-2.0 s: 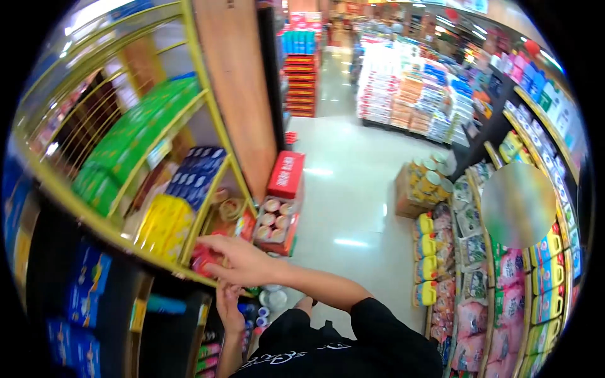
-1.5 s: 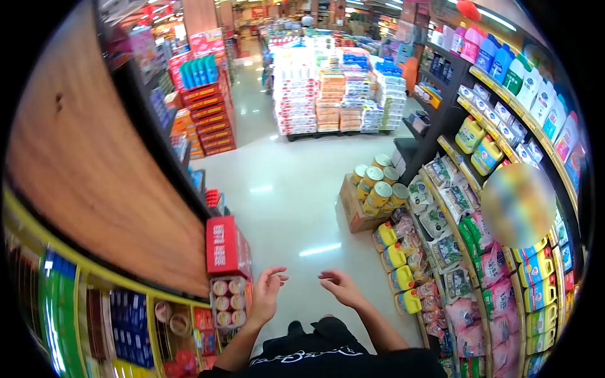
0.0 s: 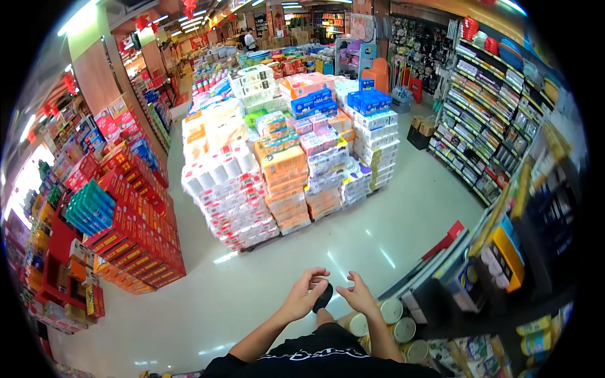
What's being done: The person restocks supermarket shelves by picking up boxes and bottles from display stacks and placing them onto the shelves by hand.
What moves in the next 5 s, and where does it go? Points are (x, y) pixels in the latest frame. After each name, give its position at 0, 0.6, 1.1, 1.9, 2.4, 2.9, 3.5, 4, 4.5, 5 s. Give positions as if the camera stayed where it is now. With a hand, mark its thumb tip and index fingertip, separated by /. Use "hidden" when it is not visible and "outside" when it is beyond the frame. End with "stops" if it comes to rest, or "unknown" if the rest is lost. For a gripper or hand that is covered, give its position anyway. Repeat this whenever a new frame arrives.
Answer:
blue mosquito repellent box: (320, 96) (320, 96) (320, 96) (319, 96) (333, 80) (308, 126) (255, 319) outside hidden hidden
left hand: (324, 284)/(324, 271) (342, 168)/(341, 170) (344, 113)/(338, 117) (319, 99)/(311, 97) (342, 85)/(328, 80) (327, 132)/(316, 138) (287, 302)/(299, 343) outside unknown
right hand: (337, 289)/(350, 272) (347, 157)/(355, 152) (354, 117)/(360, 113) (328, 95)/(329, 92) (345, 79)/(344, 76) (323, 114)/(314, 107) (243, 278)/(222, 279) outside unknown

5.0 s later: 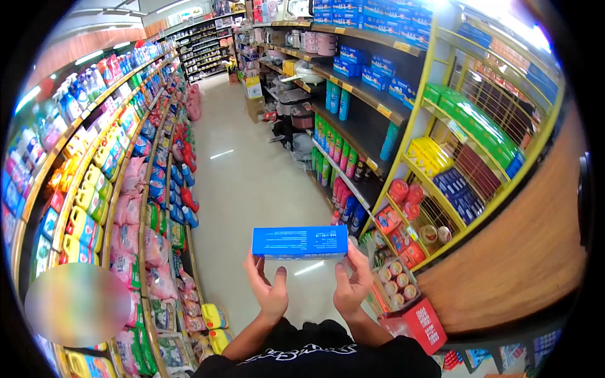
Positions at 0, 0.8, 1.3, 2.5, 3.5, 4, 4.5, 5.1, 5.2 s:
blue mosquito repellent box: (300, 242) (314, 92) (351, 66) (357, 66) hidden hidden hidden hidden hidden
left hand: (280, 270)/(253, 246) (297, 106)/(295, 93) (340, 70)/(342, 63) (331, 119)/(331, 119) (326, 354)/(333, 339) outside unknown
right hand: (339, 265)/(348, 247) (329, 109)/(337, 102) (358, 75)/(367, 73) (335, 143)/(345, 149) (315, 351)/(310, 367) outside unknown

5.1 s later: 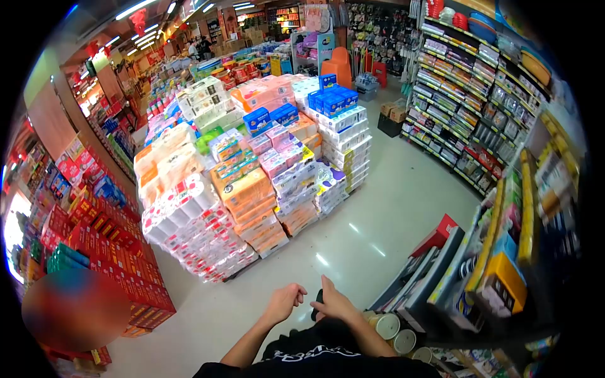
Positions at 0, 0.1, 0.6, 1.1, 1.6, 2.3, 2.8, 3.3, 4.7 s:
blue mosquito repellent box: (285, 115) (285, 115) (285, 115) (285, 115) (284, 116) (287, 106) (262, 188) (212, 368) hidden
left hand: (294, 287)/(304, 296) (309, 262)/(317, 272) (316, 176)/(319, 179) (306, 117)/(301, 122) (281, 122)/(273, 124) (293, 111)/(282, 108) (285, 195)/(279, 205) (239, 358)/outside unknown
right hand: (313, 304)/(326, 276) (320, 273)/(333, 248) (327, 176)/(337, 161) (314, 126)/(316, 118) (295, 112)/(297, 108) (294, 112)/(294, 104) (270, 175)/(254, 165) (209, 346)/(192, 342) unknown

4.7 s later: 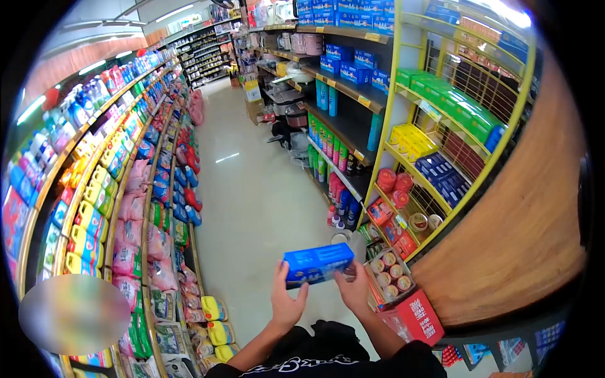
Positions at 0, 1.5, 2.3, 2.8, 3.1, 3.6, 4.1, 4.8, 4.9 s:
blue mosquito repellent box: (319, 264) (342, 70) (345, 75) (345, 75) hidden hidden hidden hidden hidden
left hand: (305, 284)/(284, 264) (329, 71)/(328, 60) (323, 85)/(328, 72) (293, 161)/(302, 170) (303, 211)/(295, 217) (291, 353)/(291, 347) outside unknown
right hand: (335, 273)/(349, 259) (340, 75)/(351, 74) (333, 93)/(344, 91) (298, 167)/(301, 165) (306, 216)/(311, 214) (304, 366)/(315, 364) outside unknown

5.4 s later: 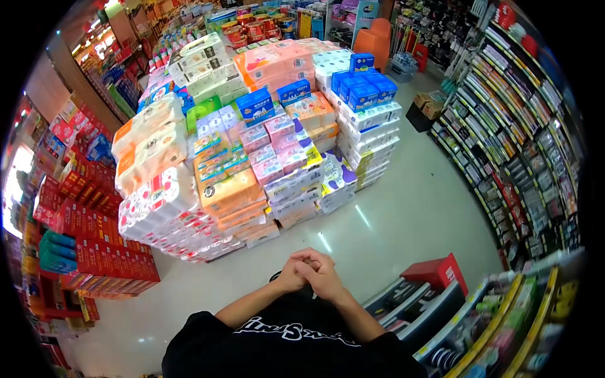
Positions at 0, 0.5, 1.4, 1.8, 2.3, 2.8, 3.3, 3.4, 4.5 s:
blue mosquito repellent box: (294, 92) (294, 92) (296, 89) (304, 76) (242, 217) outside outside outside hidden
left hand: (319, 264)/(324, 263) (330, 123)/(337, 134) (294, 94)/(282, 93) (323, 85)/(310, 75) (272, 233)/(257, 245) outside outside outside unknown
right hand: (298, 265)/(292, 256) (319, 139)/(325, 125) (304, 92)/(306, 89) (312, 73)/(309, 68) (255, 188)/(243, 178) (175, 365)/(155, 355) outside outside unknown

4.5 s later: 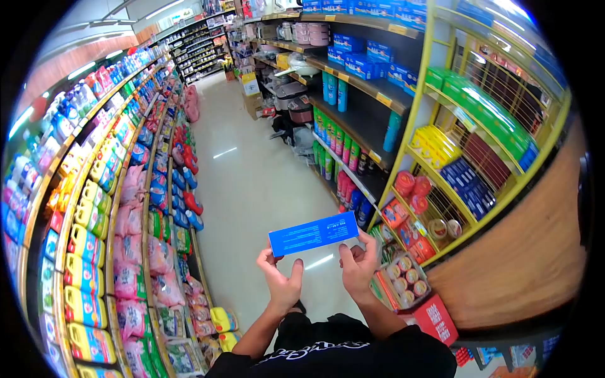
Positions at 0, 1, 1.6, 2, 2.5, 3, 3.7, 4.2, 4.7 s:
blue mosquito repellent box: (313, 233) (332, 66) (345, 59) (351, 61) (350, 62) (350, 63) (354, 46) (360, 50) (359, 50)
left hand: (298, 262)/(274, 248) (319, 76)/(314, 70) (335, 62)/(333, 59) (342, 59)/(342, 58) (342, 63)/(342, 63) (341, 62)/(341, 64) (344, 44)/(345, 43) (350, 49)/(351, 47) (347, 51)/(344, 45)
right hand: (343, 246)/(355, 231) (343, 84)/(350, 81) (353, 74)/(358, 73) (362, 70)/(365, 75) (358, 67)/(362, 72) (358, 67)/(361, 72) (363, 51)/(369, 52) (367, 54)/(374, 55) (363, 58)/(373, 57)

